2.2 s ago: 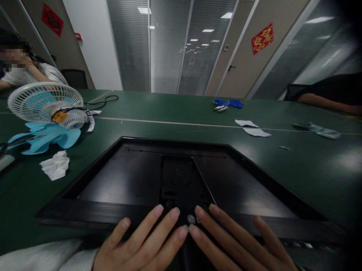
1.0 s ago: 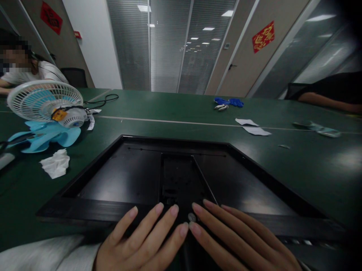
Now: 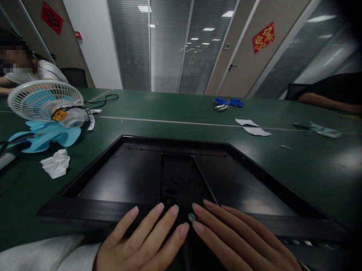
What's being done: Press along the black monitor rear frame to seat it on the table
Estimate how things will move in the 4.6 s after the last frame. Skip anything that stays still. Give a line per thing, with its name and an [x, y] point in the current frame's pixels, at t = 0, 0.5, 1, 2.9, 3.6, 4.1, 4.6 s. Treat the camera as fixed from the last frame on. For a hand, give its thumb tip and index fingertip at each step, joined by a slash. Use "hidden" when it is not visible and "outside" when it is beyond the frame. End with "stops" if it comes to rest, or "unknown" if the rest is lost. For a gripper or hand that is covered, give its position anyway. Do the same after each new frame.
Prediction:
right hand: [223, 264]/[195, 228] [220, 265]/[196, 230] [221, 256]/[195, 226] unknown

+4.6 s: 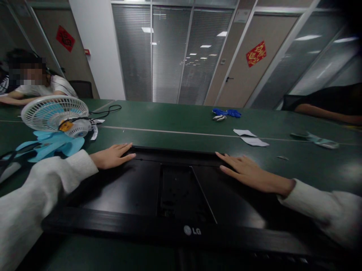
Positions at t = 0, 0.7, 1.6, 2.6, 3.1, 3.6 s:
black LG monitor housing: [181, 190] [180, 190] [181, 190] [181, 194] stops
left hand: [132, 159]/[134, 149] [149, 155]/[146, 150] [174, 166]/[177, 154] [181, 202]/[183, 189] [168, 266]/[187, 230] outside

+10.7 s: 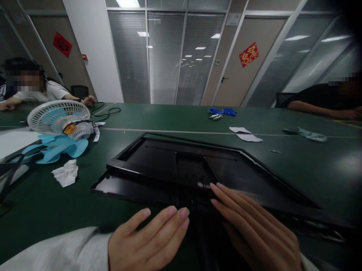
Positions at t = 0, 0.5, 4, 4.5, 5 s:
black LG monitor housing: [193, 172] [189, 179] stops
left hand: [171, 240]/[187, 225] [169, 236]/[182, 216] [154, 208]/[163, 193] [152, 205]/[161, 193] [155, 207]/[161, 195]
right hand: [236, 219]/[215, 203] [229, 237]/[206, 216] unknown

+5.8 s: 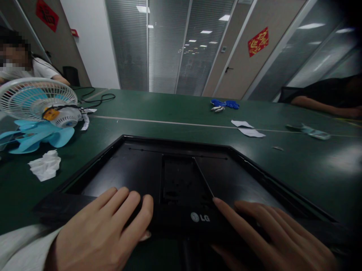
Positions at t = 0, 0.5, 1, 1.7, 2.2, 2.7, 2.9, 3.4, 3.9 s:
left hand: [144, 222]/[152, 200] [154, 240]/[153, 202] [158, 235]/[151, 205] [157, 230]/[151, 204] [158, 228]/[152, 202] [156, 230]/[150, 203] [156, 231]/[149, 204] [156, 234]/[150, 204] [156, 235]/[150, 205]

